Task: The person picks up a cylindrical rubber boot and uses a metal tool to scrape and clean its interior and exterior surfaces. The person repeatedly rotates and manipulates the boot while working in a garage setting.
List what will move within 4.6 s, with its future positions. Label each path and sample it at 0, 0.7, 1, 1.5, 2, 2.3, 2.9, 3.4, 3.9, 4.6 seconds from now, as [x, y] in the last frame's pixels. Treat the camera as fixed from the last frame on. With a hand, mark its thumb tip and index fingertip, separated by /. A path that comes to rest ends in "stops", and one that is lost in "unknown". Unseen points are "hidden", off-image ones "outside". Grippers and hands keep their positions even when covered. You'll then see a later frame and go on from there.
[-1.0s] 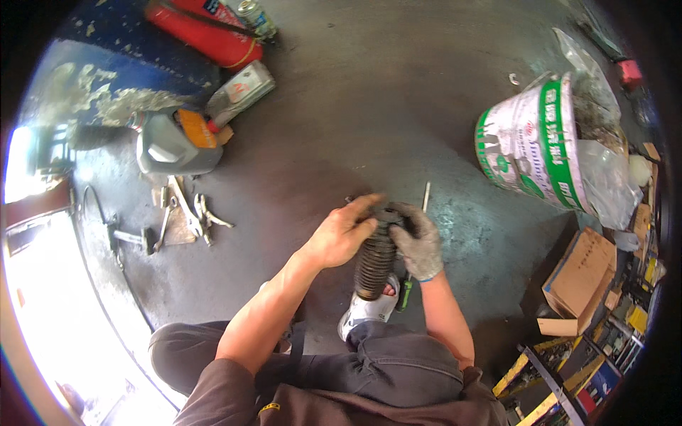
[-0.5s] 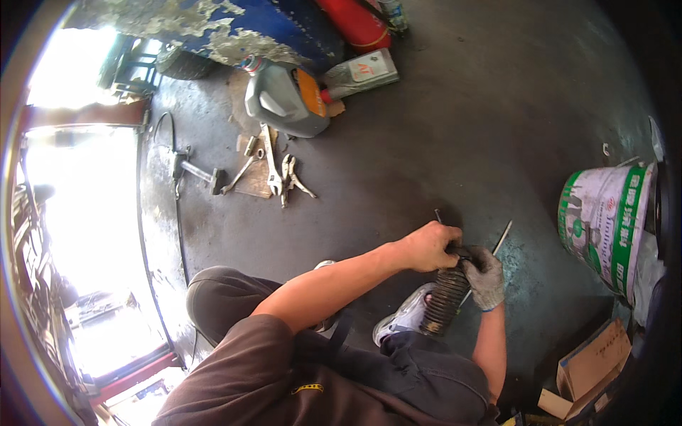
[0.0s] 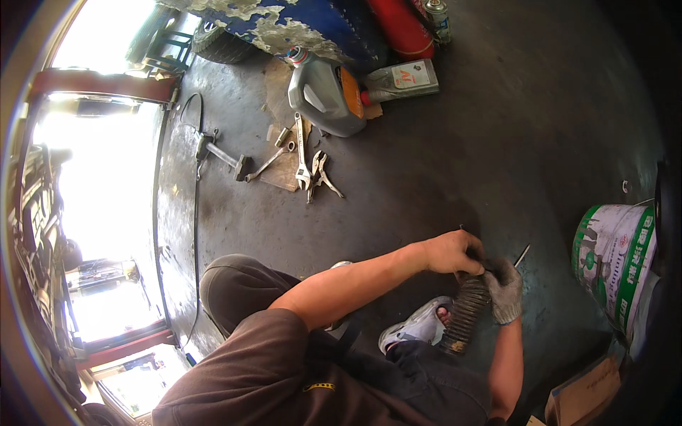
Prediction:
black ribbed rubber boot: [468, 305] [479, 311] [470, 288] [480, 265] [479, 245] [472, 224] [467, 203] [468, 222] [441, 212] [416, 193]
long green-handled screwdriver: [518, 261] [518, 261] [518, 261] [518, 261] [495, 289] [514, 287] [517, 278] [531, 296] stops
metal tie rod with ball joint: [463, 232] [463, 232] [463, 232] [463, 232] [463, 232] [463, 232] [463, 232] [466, 255] [478, 264] [460, 264]
left hand: [476, 269]/[481, 263] [467, 293]/[473, 275] [466, 281]/[465, 259] [486, 288]/[497, 245] [484, 255]/[494, 232] [478, 237]/[484, 216] [478, 231]/[485, 194] [471, 238]/[483, 213] [442, 230]/[459, 210] [423, 246]/[438, 232]
right hand: [486, 273]/[487, 265] [485, 282]/[486, 269] [479, 274]/[480, 259] [463, 278]/[490, 255] [467, 316]/[479, 315] [485, 315]/[483, 316] [494, 303]/[495, 307] [459, 269]/[471, 260] [472, 285]/[482, 277] [452, 275]/[460, 275]

